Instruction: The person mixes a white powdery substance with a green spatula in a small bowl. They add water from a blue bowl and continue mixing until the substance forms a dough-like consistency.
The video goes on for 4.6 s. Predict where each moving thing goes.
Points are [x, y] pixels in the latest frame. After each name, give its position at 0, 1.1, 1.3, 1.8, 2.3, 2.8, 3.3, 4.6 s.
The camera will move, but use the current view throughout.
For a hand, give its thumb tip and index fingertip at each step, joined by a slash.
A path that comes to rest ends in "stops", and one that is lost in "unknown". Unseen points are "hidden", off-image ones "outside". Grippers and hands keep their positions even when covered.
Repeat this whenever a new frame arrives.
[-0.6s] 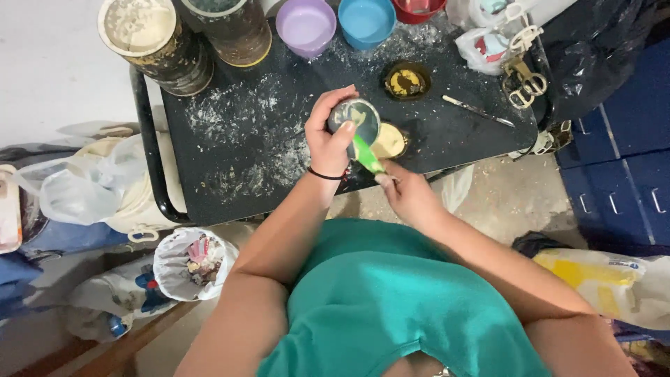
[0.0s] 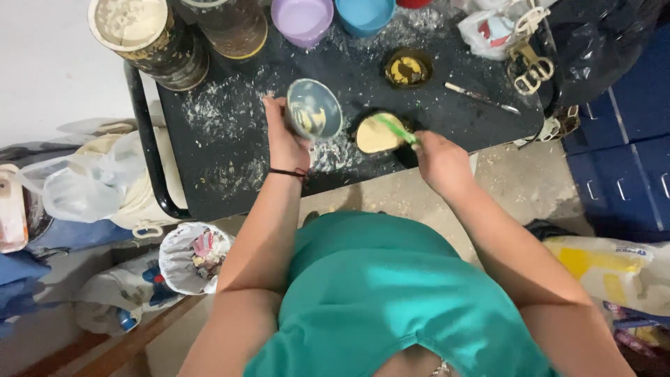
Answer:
small gray-blue mixing bowl: [313, 109] [352, 121] [362, 106] [365, 112] [362, 115] [362, 110] [366, 108] [359, 108]
green spatula: [398, 130] [358, 144] [360, 113] [378, 108] [364, 136] [360, 134] [364, 127] [370, 119]
left hand: [270, 96]/[292, 103] [345, 103]/[348, 86] [339, 82]/[355, 73] [354, 92]/[362, 78] [353, 92]/[360, 79] [354, 90]/[360, 72] [357, 91]/[363, 72] [344, 103]/[357, 75]
right hand: [419, 148]/[417, 137] [386, 160]/[391, 161] [390, 138]/[389, 137] [405, 129]/[400, 117] [396, 150]/[389, 147] [391, 155]/[384, 148] [400, 148]/[395, 146] [385, 154]/[382, 129]

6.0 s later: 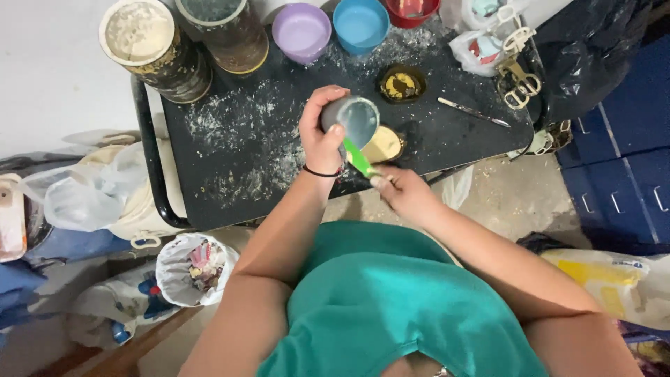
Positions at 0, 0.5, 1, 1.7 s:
small gray-blue mixing bowl: [352, 120] [315, 131] [312, 145] [297, 120]
green spatula: [359, 159] [393, 139] [329, 152] [315, 83]
left hand: [345, 127]/[343, 95] [288, 122]/[293, 114] [282, 128]/[299, 124] [278, 137]/[272, 121]
right hand: [375, 178]/[368, 171] [411, 159]/[406, 143] [364, 165]/[347, 153] [325, 109]/[326, 103]

